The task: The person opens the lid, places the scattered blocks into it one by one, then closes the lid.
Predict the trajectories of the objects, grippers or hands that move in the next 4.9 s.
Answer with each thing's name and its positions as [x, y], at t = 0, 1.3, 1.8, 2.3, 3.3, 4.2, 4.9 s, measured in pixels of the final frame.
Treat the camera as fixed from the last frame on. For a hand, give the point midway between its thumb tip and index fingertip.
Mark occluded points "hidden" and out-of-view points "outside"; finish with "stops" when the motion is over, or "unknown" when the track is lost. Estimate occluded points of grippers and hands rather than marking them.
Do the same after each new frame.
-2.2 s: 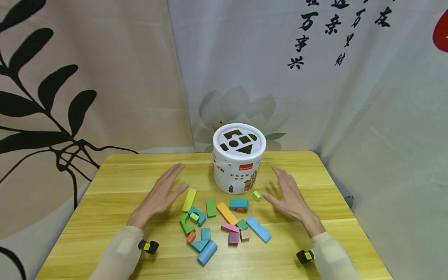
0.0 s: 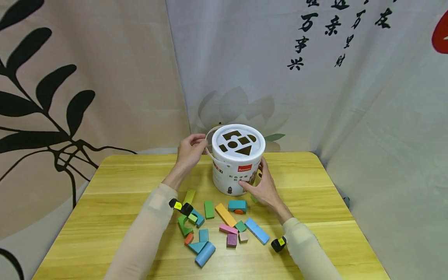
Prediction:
white toy bucket: [236, 172] [236, 172] [237, 171] [237, 169] [196, 172] [149, 196] [144, 208]
white shape-sorter lid: [238, 142] [238, 142] [239, 142] [240, 138] [193, 139] [139, 160] [134, 173]
left hand: [204, 139] [237, 128] [243, 129] [243, 127] [188, 129] [126, 149] [118, 163]
right hand: [246, 167] [245, 167] [246, 167] [246, 164] [209, 164] [165, 182] [159, 193]

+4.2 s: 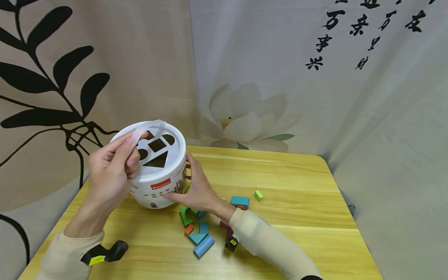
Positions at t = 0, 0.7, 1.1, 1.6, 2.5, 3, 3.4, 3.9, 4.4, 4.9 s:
white toy bucket: [155, 185] [149, 197] [152, 198] [152, 200] [150, 200] stops
white shape-sorter lid: [148, 149] [142, 161] [144, 163] [144, 164] [141, 166] stops
left hand: [137, 136] [128, 150] [131, 151] [138, 155] [107, 151] [93, 164] [100, 177] [107, 184] [110, 188] [110, 188]
right hand: [171, 172] [165, 183] [166, 184] [167, 184] [167, 184] [167, 184] [167, 185] [167, 185] [173, 183] [175, 169]

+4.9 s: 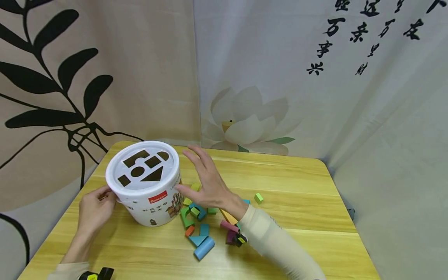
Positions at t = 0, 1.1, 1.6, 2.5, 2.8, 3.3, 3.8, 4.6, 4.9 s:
white shape-sorter lid: [143, 167] [142, 167] [142, 167] [142, 167] [141, 165] [142, 156] [182, 135] [250, 151] [271, 157]
left hand: [111, 189] [112, 189] [112, 189] [113, 189] [113, 189] [113, 189] [104, 176] [142, 189] [141, 194]
right hand: [177, 170] [142, 193] [140, 192] [141, 193] [141, 191] [146, 181] [187, 156] [250, 165] [269, 170]

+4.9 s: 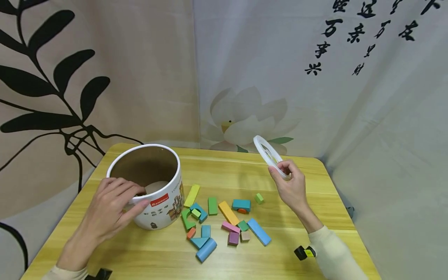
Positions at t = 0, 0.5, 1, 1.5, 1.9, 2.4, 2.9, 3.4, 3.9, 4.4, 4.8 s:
white shape-sorter lid: [272, 157] [294, 167] [305, 176] [308, 176] [303, 177] stops
right hand: [270, 170] [291, 177] [297, 182] [295, 184] [291, 187] [291, 187] [287, 182] [265, 188] [252, 195] [251, 198] [251, 199]

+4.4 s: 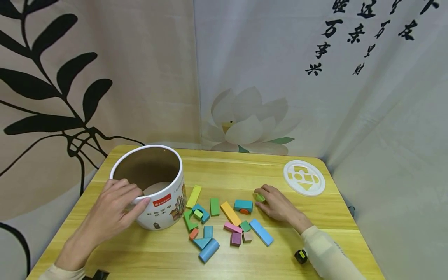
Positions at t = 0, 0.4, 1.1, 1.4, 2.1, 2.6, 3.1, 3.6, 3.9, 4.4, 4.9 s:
small lime green block: [260, 198] [261, 198] [266, 184] [257, 176] [215, 160] [181, 156] [160, 161] [154, 174] [146, 193] hidden hidden
right hand: [253, 198] [253, 199] [257, 185] [247, 177] [205, 163] [171, 159] [149, 165] [140, 164] [139, 165] [135, 166] [151, 166]

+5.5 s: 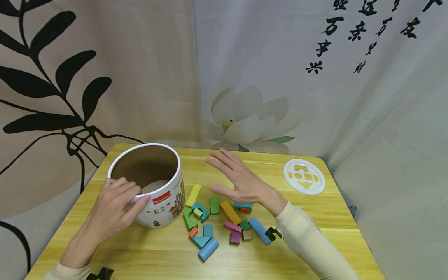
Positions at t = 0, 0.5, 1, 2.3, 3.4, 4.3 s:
teal arch block: [243, 206] [243, 206] [243, 206] [244, 204] [244, 186] [221, 167]
right hand: [206, 173] [229, 187] [240, 202] [244, 206] [244, 188] [222, 169]

